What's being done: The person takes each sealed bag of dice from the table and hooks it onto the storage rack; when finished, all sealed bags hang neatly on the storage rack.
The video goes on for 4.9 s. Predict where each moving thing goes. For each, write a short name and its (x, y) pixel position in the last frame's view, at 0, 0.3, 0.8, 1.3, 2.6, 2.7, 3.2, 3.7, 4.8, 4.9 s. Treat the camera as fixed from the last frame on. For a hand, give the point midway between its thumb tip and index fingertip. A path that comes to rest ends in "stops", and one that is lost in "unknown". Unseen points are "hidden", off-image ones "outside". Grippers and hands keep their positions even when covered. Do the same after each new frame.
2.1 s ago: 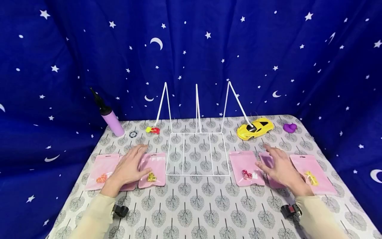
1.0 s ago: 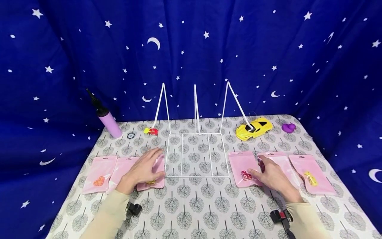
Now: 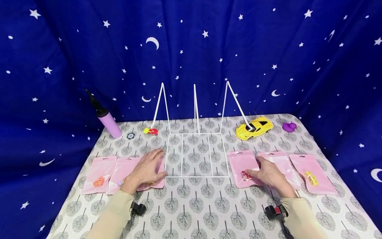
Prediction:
pink bag of red dice: (244, 169) (245, 168) (245, 168) (246, 166) (253, 155) (253, 156) (251, 159) (250, 161) (251, 150) (250, 150)
right hand: (257, 164) (257, 163) (256, 164) (256, 162) (265, 156) (265, 157) (264, 161) (264, 161) (266, 150) (265, 149)

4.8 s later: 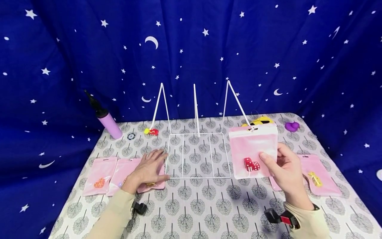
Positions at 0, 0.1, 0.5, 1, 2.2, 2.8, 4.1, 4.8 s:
pink bag of red dice: (253, 151) (253, 151) (248, 144) (244, 136) (237, 117) (233, 110) (231, 104) (232, 104)
right hand: (268, 151) (268, 150) (261, 144) (257, 135) (249, 117) (245, 111) (244, 119) (248, 126)

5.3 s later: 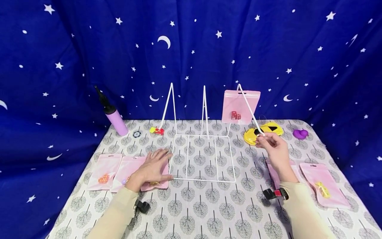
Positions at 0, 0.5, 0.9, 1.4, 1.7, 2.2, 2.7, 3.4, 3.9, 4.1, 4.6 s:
right hand: (265, 137) (275, 143) (284, 149) (295, 160) (295, 164) (296, 168) (296, 169) stops

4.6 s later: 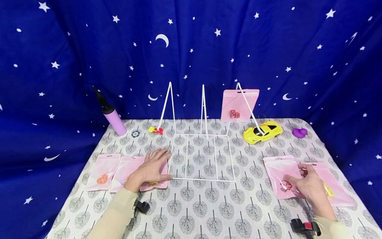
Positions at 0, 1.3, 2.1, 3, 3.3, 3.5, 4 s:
pink bag of red dice: (284, 177) (279, 170) (270, 163) (263, 161) (262, 159) stops
right hand: (298, 170) (292, 164) (285, 159) (281, 156) (280, 155) (281, 155) (282, 151)

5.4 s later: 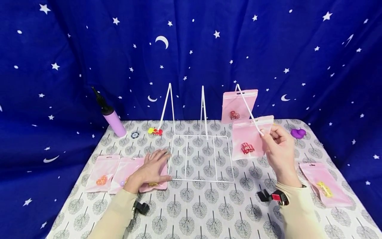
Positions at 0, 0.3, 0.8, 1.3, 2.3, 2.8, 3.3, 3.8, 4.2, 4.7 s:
pink bag of red dice: (251, 138) (249, 133) (245, 126) (243, 119) (240, 114) (238, 113) stops
right hand: (268, 130) (265, 125) (262, 119) (258, 112) (255, 109) (255, 114) (257, 117) (269, 126) (285, 132) (302, 142)

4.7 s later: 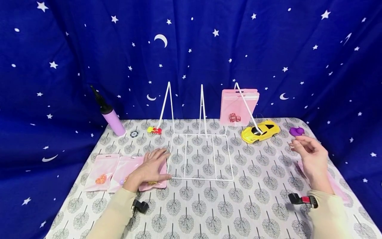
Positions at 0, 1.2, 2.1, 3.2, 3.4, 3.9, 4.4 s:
pink bag of yellow dice: (335, 186) (335, 186) (335, 186) (319, 180) (318, 179) (316, 179) (312, 178)
right hand: (300, 140) (328, 162) (334, 173) (333, 175) (333, 174) (329, 173) (328, 172)

